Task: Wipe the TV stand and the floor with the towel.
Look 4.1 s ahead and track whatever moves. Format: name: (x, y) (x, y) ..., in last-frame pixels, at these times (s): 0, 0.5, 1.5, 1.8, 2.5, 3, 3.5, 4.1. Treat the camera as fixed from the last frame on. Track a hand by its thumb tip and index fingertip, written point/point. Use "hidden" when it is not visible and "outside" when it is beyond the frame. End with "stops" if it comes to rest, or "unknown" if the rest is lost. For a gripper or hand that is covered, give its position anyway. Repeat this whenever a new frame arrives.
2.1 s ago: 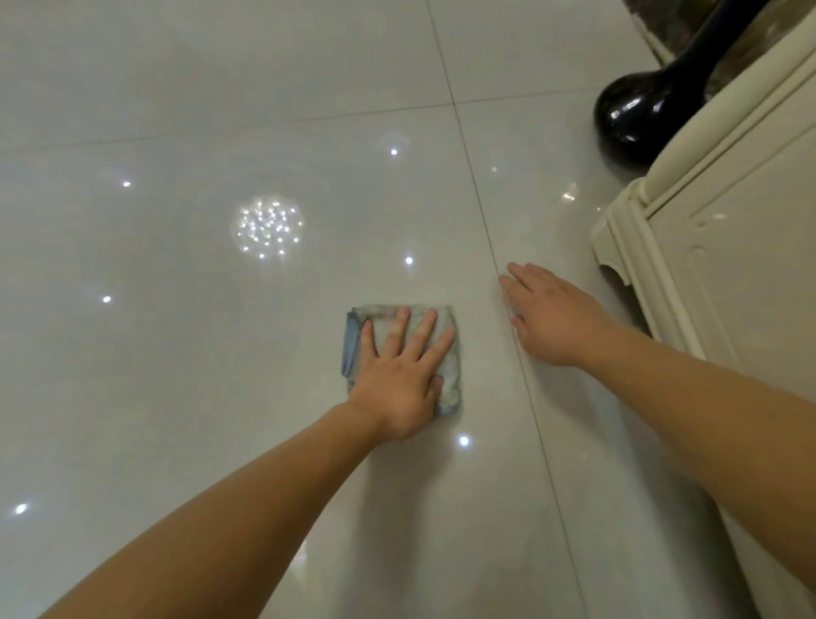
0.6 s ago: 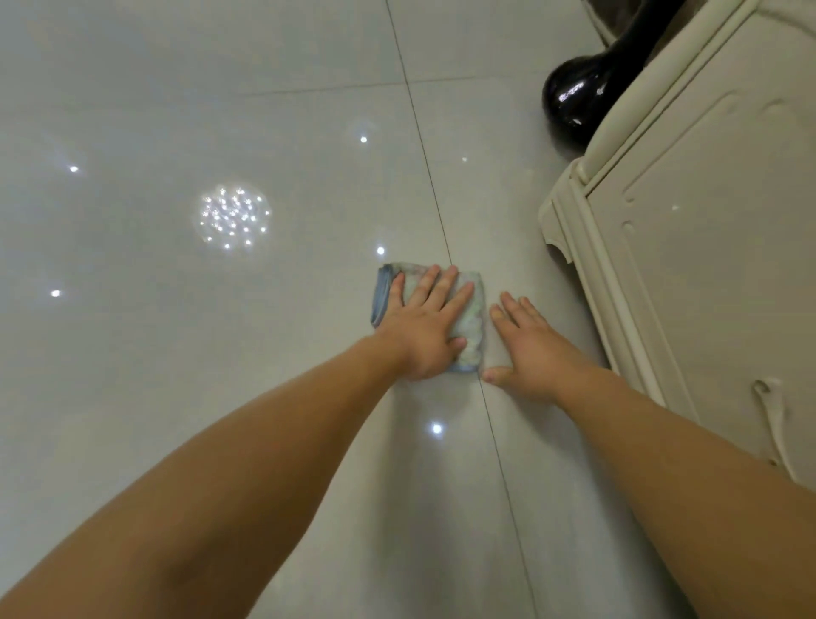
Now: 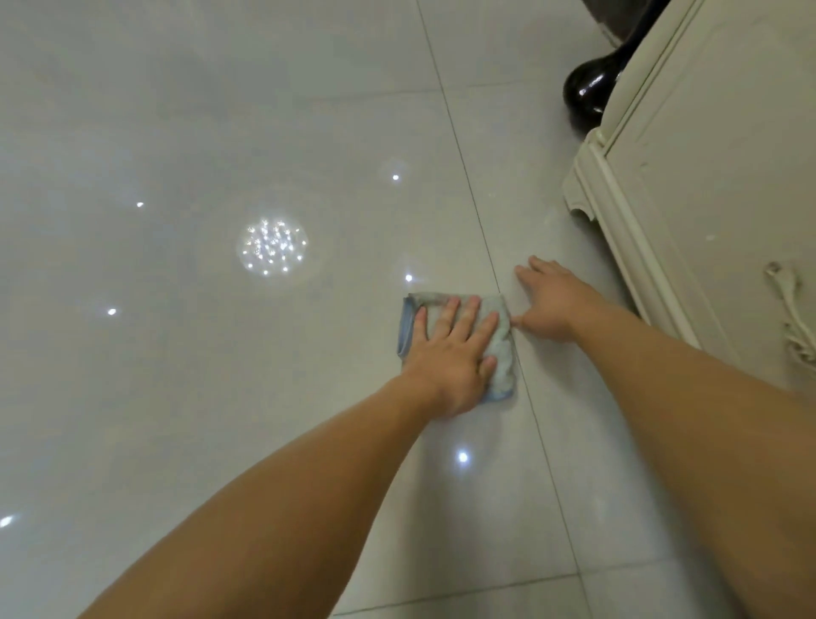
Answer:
folded pale green towel with blue trim: (456, 348) (432, 355) (170, 387) (114, 395) outside outside (23, 583) (225, 525)
left hand: (493, 352)/(495, 307) (467, 362)/(464, 311) (203, 390)/(207, 334) (141, 396)/(150, 341) (10, 475)/(21, 411) outside/(21, 489) (69, 591)/(70, 506) (260, 548)/(264, 463)
right hand: (504, 316)/(519, 261) (483, 330)/(478, 282) (249, 394)/(249, 330) (234, 401)/(234, 341) (168, 431)/(175, 372) (177, 438)/(177, 382) (224, 445)/(223, 389) (358, 422)/(359, 364)

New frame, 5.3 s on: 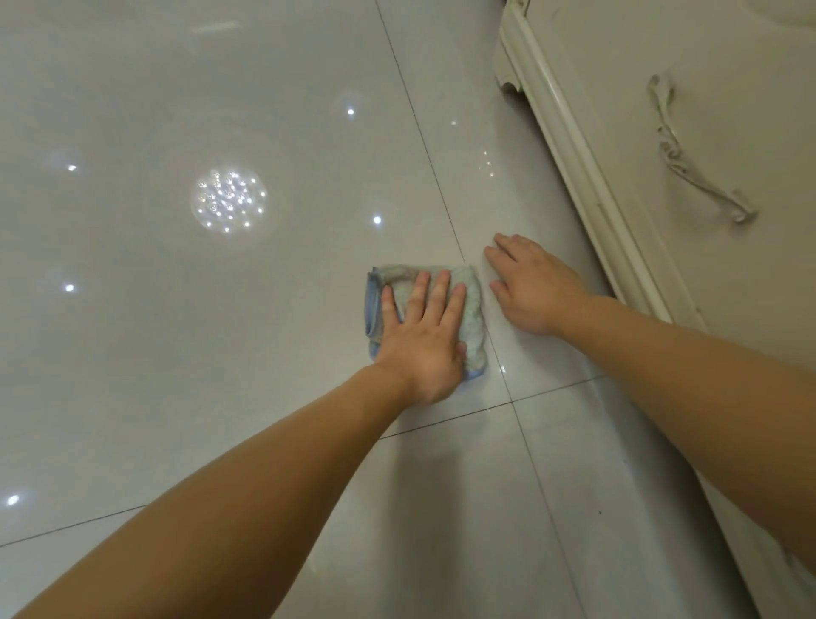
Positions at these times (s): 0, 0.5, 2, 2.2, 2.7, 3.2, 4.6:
folded pale green towel with blue trim: (426, 323) (444, 323) (446, 354) (447, 360) (454, 423) (451, 485) (39, 606)
left hand: (465, 338)/(458, 279) (483, 341)/(482, 284) (482, 373)/(482, 306) (480, 380)/(482, 316) (495, 444)/(491, 380) (494, 510)/(481, 439) (84, 617)/(63, 538)
right hand: (494, 281)/(491, 244) (505, 292)/(496, 254) (493, 381)/(502, 310) (495, 382)/(504, 310) (502, 380)/(509, 316) (483, 395)/(476, 336) (192, 525)/(177, 457)

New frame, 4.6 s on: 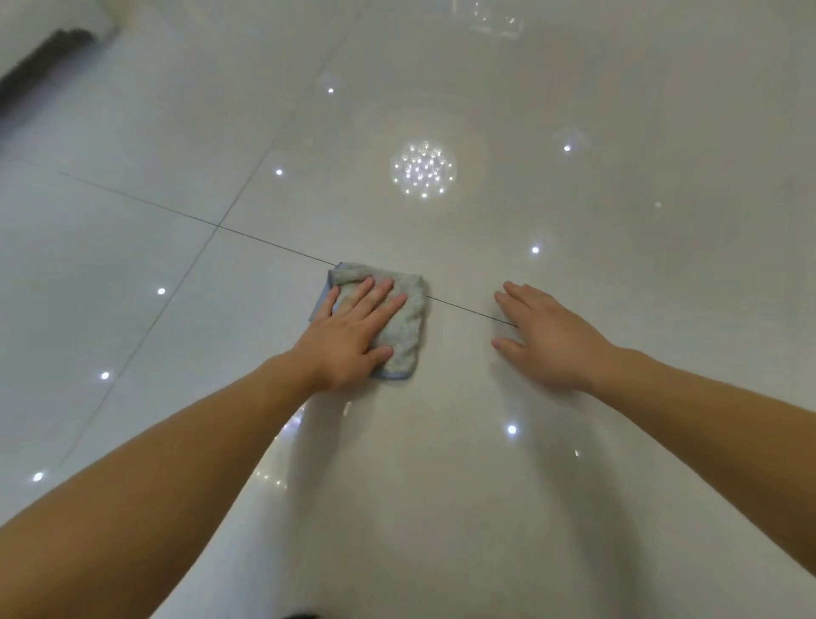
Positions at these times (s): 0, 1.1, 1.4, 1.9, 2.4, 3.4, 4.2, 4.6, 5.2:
folded pale green towel with blue trim: (371, 320) (292, 301) (294, 300) (295, 301) (288, 316) (364, 447) (541, 489) (624, 516) (706, 550)
left hand: (391, 346)/(401, 290) (309, 327)/(321, 275) (310, 329)/(322, 276) (310, 327)/(320, 269) (305, 341)/(315, 287) (388, 482)/(407, 414) (566, 536)/(598, 466) (653, 570)/(689, 500) (749, 610)/(775, 533)
right hand: (494, 334)/(497, 286) (414, 352)/(420, 296) (416, 350)/(422, 294) (414, 351)/(419, 293) (415, 356)/(419, 294) (429, 363)/(439, 311) (662, 443)/(686, 386) (754, 519)/(785, 459) (776, 531)/(795, 469)

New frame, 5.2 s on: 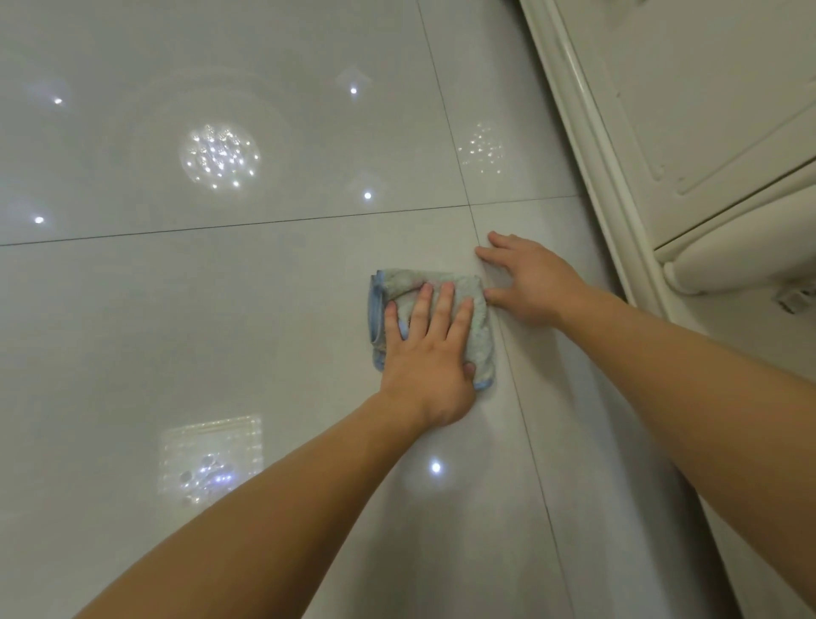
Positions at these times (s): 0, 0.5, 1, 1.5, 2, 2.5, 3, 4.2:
folded pale green towel with blue trim: (432, 329) (457, 390) (457, 394) (457, 395) (459, 391) (463, 465) (457, 461) (205, 494)
left hand: (471, 354)/(466, 288) (496, 431)/(493, 363) (496, 432)/(498, 360) (500, 434)/(496, 360) (500, 434)/(505, 359) (512, 500)/(504, 422) (498, 493)/(493, 413) (250, 521)/(238, 434)
right hand: (479, 290)/(478, 239) (477, 292)/(478, 241) (496, 329)/(498, 282) (514, 438)/(515, 359) (513, 435)/(514, 356) (514, 427)/(518, 359) (513, 431)/(518, 363) (358, 501)/(344, 416)

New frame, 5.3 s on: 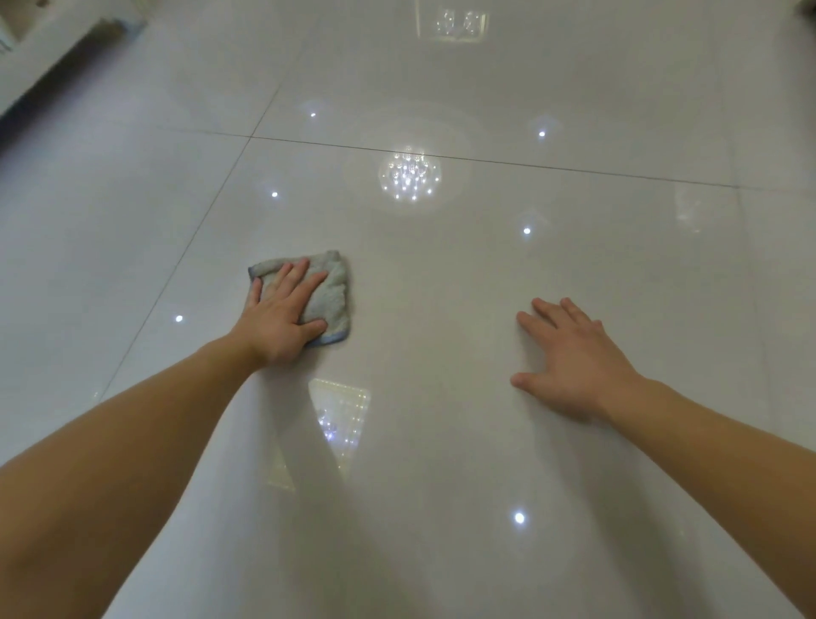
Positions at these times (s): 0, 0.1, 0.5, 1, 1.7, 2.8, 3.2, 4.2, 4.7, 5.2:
folded pale green towel with blue trim: (302, 299) (288, 301) (244, 330) (227, 399) (327, 447) (651, 517) (724, 536) (725, 530) stops
left hand: (324, 322)/(323, 270) (308, 321)/(306, 272) (272, 349)/(262, 297) (250, 436)/(254, 367) (360, 491)/(367, 413) (713, 585)/(708, 487) (796, 611)/(794, 511) (786, 607)/(801, 508) (782, 607)/(804, 504) (778, 603)/(798, 502)
right hand: (509, 370)/(520, 304) (510, 370)/(520, 304) (511, 373)/(521, 306) (513, 372)/(522, 306) (525, 377)/(528, 316) (706, 410)/(707, 348) (783, 459)/(781, 389) (802, 567)/(800, 468) stops

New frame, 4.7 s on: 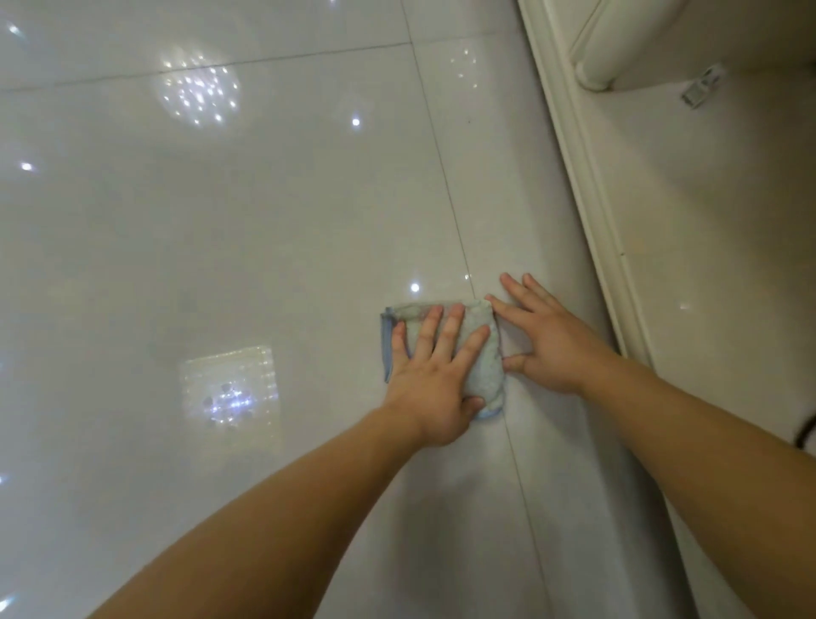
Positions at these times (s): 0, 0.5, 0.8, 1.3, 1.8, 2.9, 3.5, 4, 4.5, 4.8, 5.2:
folded pale green towel with blue trim: (444, 361) (444, 358) (447, 373) (469, 469) (386, 486) (59, 559) outside outside outside outside outside
left hand: (482, 394)/(482, 319) (482, 393)/(481, 318) (486, 401)/(485, 335) (515, 498)/(505, 428) (423, 514)/(419, 447) (100, 574)/(77, 506) (4, 606)/outside outside outside outside outside
right hand: (497, 361)/(489, 288) (495, 360)/(488, 287) (496, 358)/(493, 290) (502, 379)/(494, 334) (437, 418)/(427, 364) (186, 495)/(165, 432) (163, 508)/(140, 447) (167, 507)/(143, 446) (170, 505)/(141, 450) (170, 533)/(139, 477) (216, 530)/(186, 470)

